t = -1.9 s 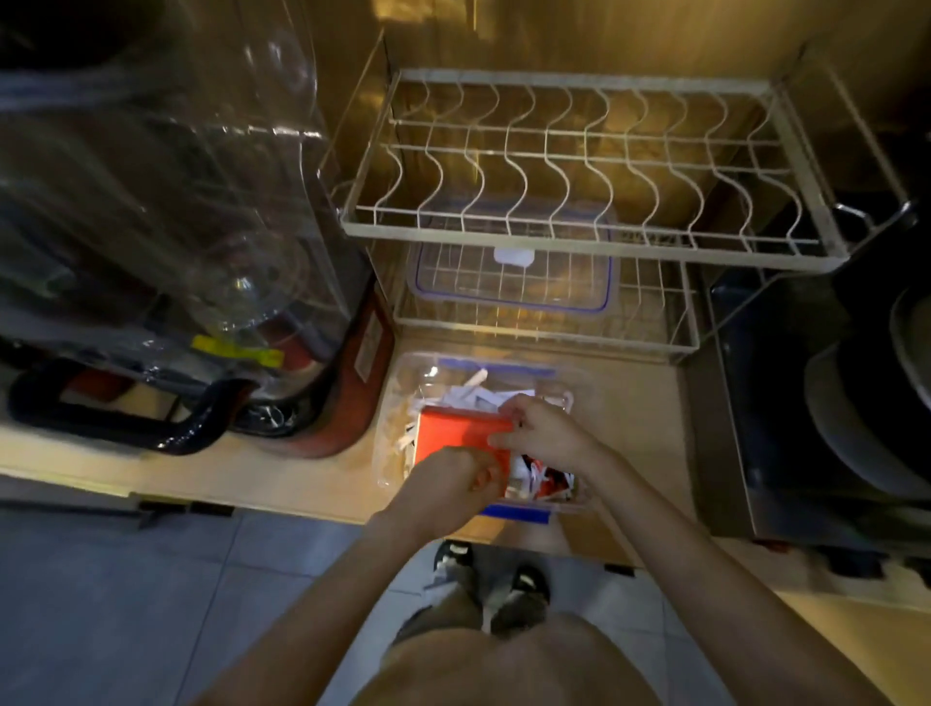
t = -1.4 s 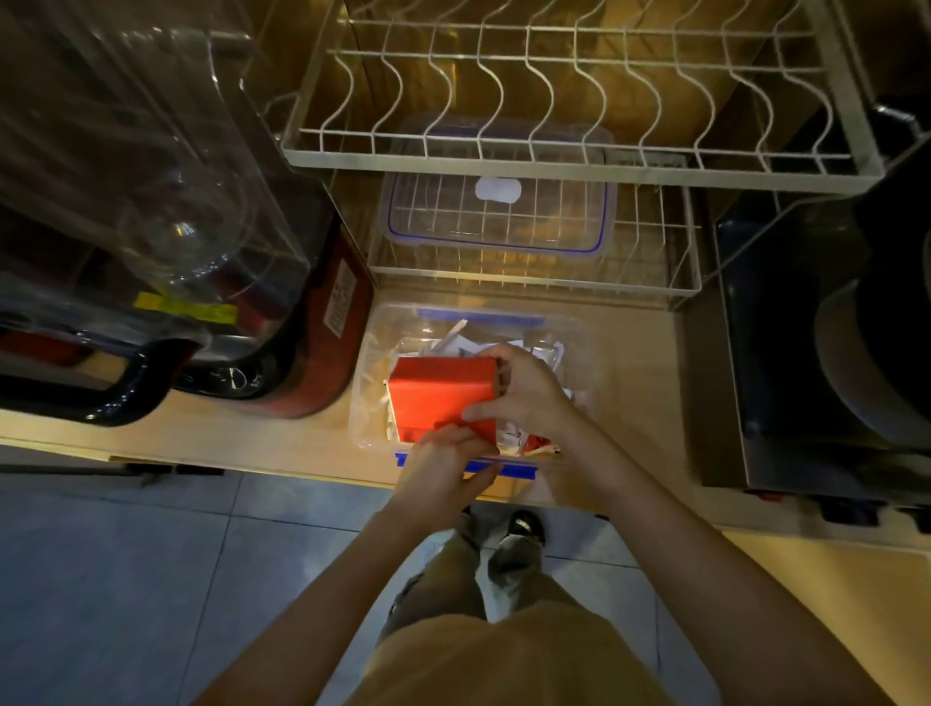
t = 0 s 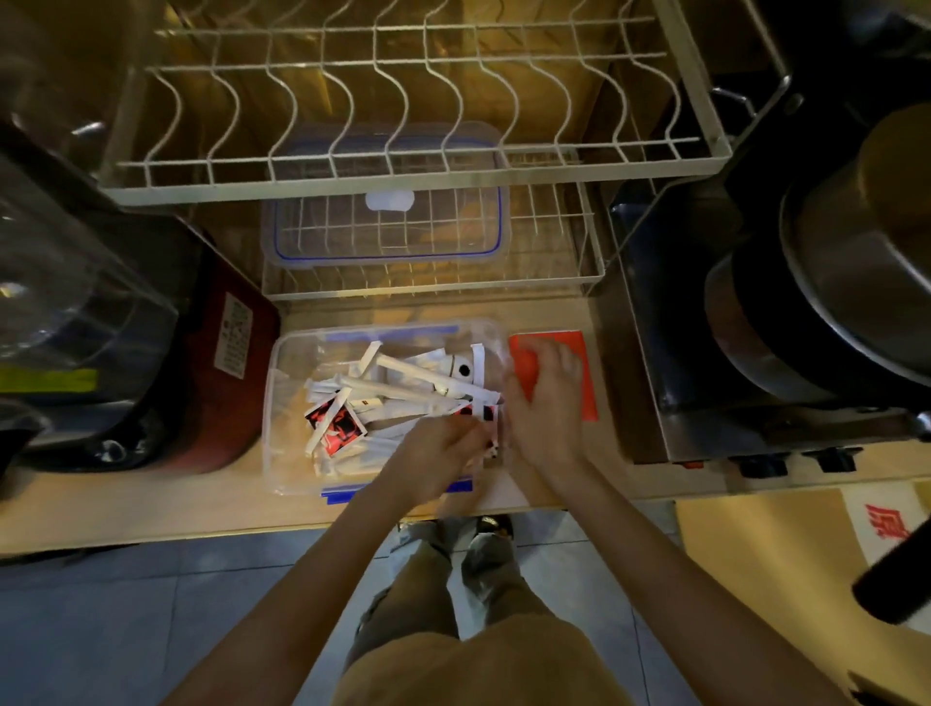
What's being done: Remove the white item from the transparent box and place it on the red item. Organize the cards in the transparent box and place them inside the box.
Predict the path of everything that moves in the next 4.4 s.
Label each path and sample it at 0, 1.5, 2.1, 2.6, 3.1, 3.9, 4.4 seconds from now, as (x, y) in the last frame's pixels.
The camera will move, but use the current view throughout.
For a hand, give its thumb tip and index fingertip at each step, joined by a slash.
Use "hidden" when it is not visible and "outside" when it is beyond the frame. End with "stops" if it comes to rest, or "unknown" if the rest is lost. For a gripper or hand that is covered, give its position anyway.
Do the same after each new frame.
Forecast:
white charger plug: (429, 362) hidden (545, 348) (554, 347) (546, 347) stops
round white earbud case: (461, 371) (457, 366) (588, 393) (569, 396) stops
left hand: (490, 425)/(486, 452) (388, 384)/(379, 349) (551, 352)/(543, 307) (552, 347)/(557, 320) (474, 353)/(482, 345) (327, 445)/(331, 406) (350, 384)/(349, 377)
right hand: (511, 362)/(517, 339) (440, 371)/(445, 342) (588, 378)/(610, 375) (565, 380)/(580, 375) (536, 350)/(547, 342) (465, 418)/(458, 396) (448, 406)/(434, 401)

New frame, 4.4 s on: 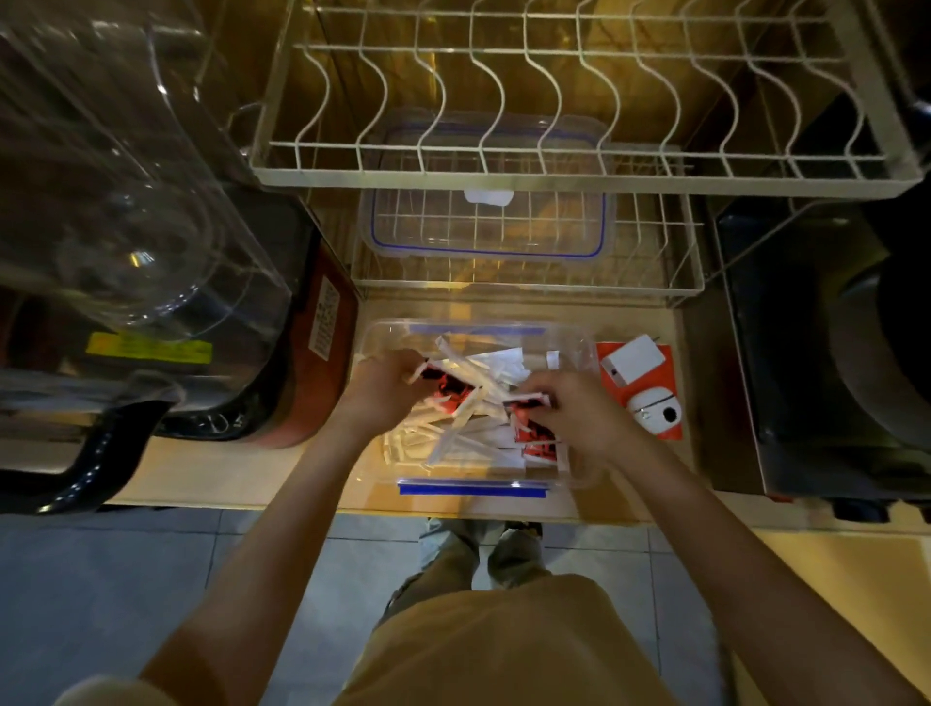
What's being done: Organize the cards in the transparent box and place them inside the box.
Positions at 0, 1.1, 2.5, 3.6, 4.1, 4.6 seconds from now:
red and black picture cards: (534, 428) (467, 405) (475, 395) (616, 366) (599, 375) (550, 415)
bunch of white paper-wrapped sticks: (465, 415) (465, 415) (465, 415) (465, 415) (451, 394) (475, 405)
left hand: (434, 376)/(430, 368) (457, 399)/(451, 379) (469, 395)/(468, 359) (559, 419)/(551, 433) (544, 420)/(544, 431) (442, 397)/(441, 389)
right hand: (528, 407)/(512, 401) (536, 413)/(525, 407) (485, 388)/(503, 353) (628, 371)/(616, 354) (610, 379)/(593, 361) (559, 402)/(539, 390)

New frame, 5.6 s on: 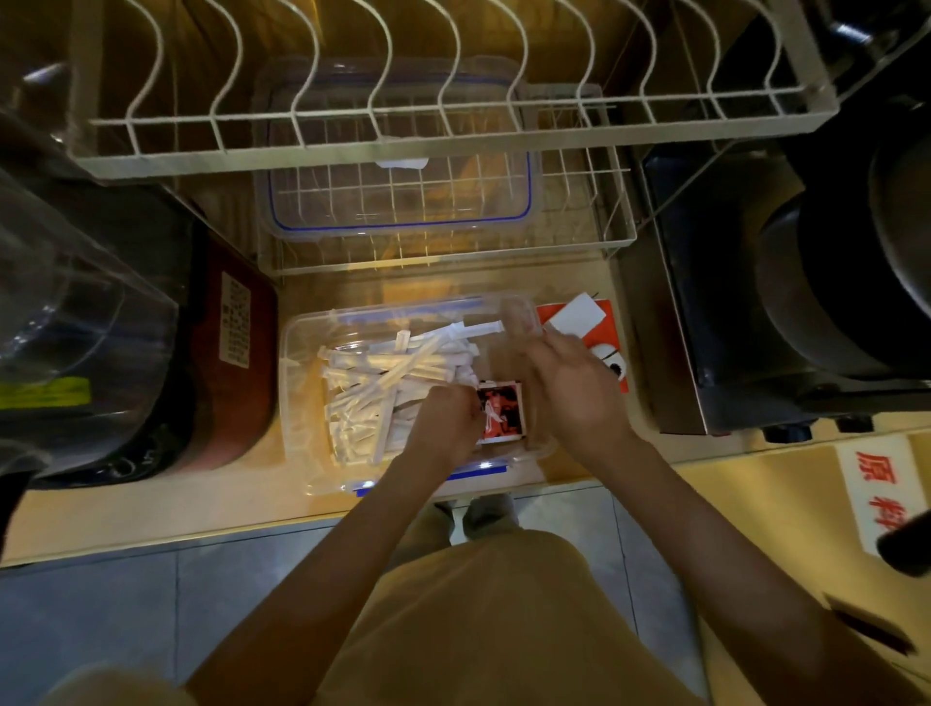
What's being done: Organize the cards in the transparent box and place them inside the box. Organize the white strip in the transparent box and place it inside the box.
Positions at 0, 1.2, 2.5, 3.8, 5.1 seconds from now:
bunch of white paper-wrapped sticks: (390, 397) (389, 382) (406, 389) (415, 376) (402, 328)
left hand: (476, 408)/(478, 417) (452, 398)/(453, 378) (352, 401)/(360, 346) (408, 383)/(409, 344) (425, 365)/(427, 323)
right hand: (524, 375)/(510, 332) (518, 365)/(508, 340) (457, 376)/(453, 379) (475, 400)/(475, 367) (368, 337)/(365, 308)

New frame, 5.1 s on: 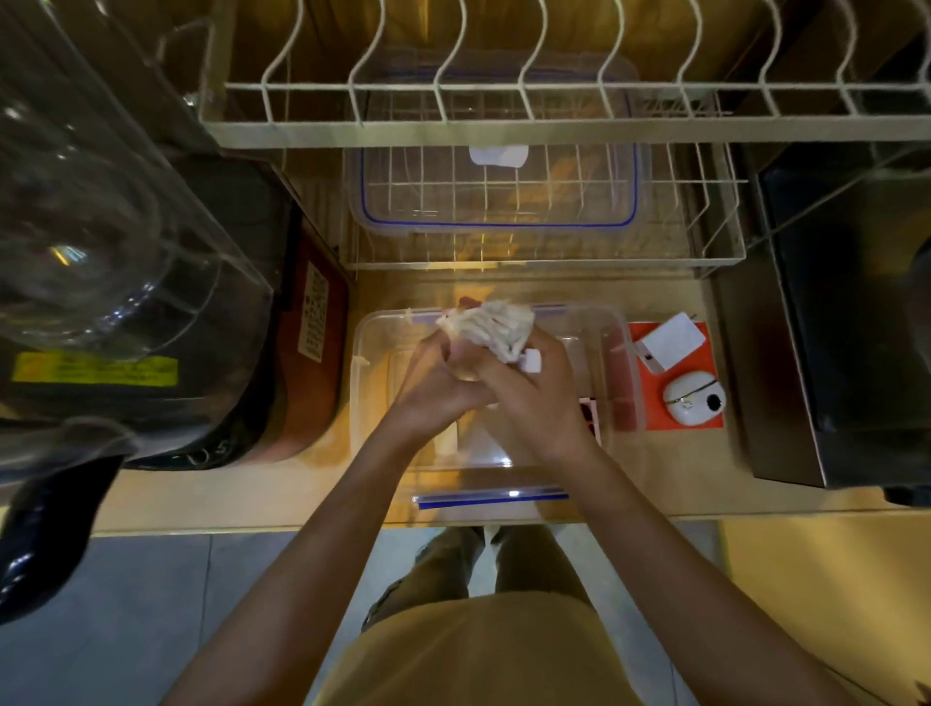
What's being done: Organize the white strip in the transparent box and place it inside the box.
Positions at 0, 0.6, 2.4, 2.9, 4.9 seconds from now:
bunch of white paper-wrapped sticks: (489, 335) (488, 357) (499, 357) (509, 353) (521, 341)
left hand: (516, 377)/(518, 332) (508, 384)/(513, 360) (497, 366)/(490, 333) (533, 360)/(521, 334) (541, 387)/(531, 332)
right hand: (459, 342)/(459, 310) (455, 365)/(456, 337) (465, 349)/(461, 332) (463, 331)/(468, 331) (458, 343)/(477, 317)

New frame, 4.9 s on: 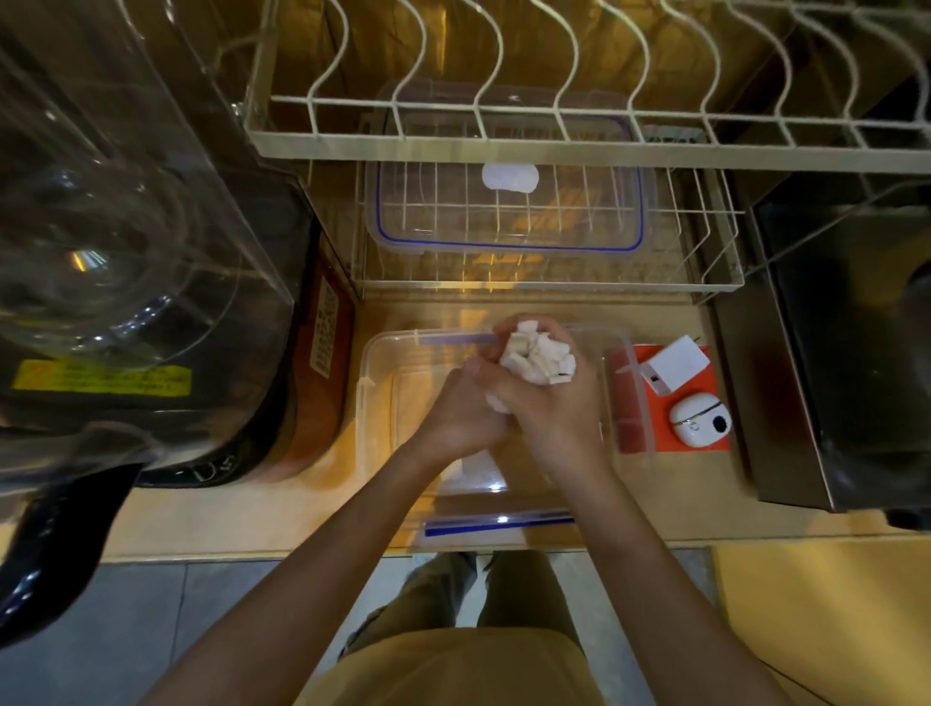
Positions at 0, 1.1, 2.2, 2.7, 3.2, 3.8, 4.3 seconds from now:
bunch of white paper-wrapped sticks: (534, 360) (470, 466) (473, 435) (477, 454) (483, 447) (474, 448) (492, 449)
left hand: (553, 406)/(541, 351) (484, 469)/(470, 423) (504, 471)/(474, 410) (496, 463)/(469, 443) (501, 464)/(470, 406) (501, 467)/(469, 434) (497, 464)/(472, 420)
right hand: (473, 359)/(494, 333) (466, 468)/(458, 440) (508, 420)/(482, 378) (512, 455)/(487, 432) (523, 437)/(493, 411) (497, 447)/(478, 429) (554, 413)/(524, 395)

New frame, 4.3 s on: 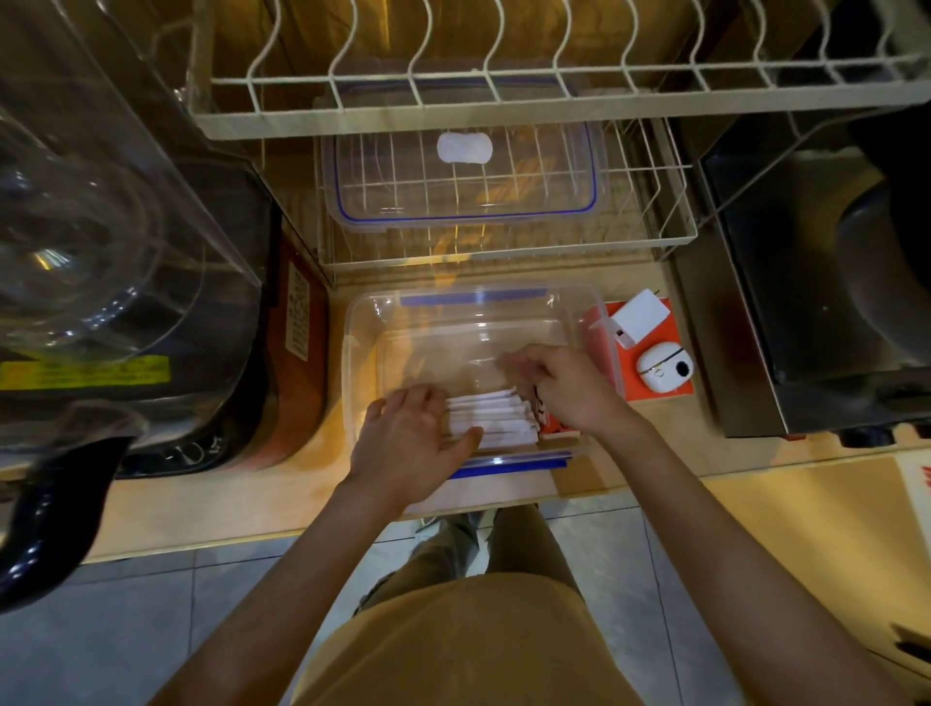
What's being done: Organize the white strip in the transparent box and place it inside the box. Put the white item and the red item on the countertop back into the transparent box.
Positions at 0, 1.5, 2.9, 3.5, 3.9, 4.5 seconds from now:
white charger plug: (639, 316) (654, 314) (480, 353) (472, 342) (502, 340) (513, 336)
round white earbud case: (663, 367) (652, 368) (534, 326) (543, 328) (551, 329) (552, 329)
left hand: (478, 426)/(452, 389) (671, 333)/(643, 293) (490, 365)/(491, 328) (477, 345)/(450, 333) (492, 345)/(483, 319) (511, 351)/(497, 321)
right hand: (529, 374)/(498, 361) (645, 370)/(675, 337) (524, 328)/(560, 301) (530, 366)/(524, 316) (532, 375)/(538, 332) (526, 367)/(540, 324)

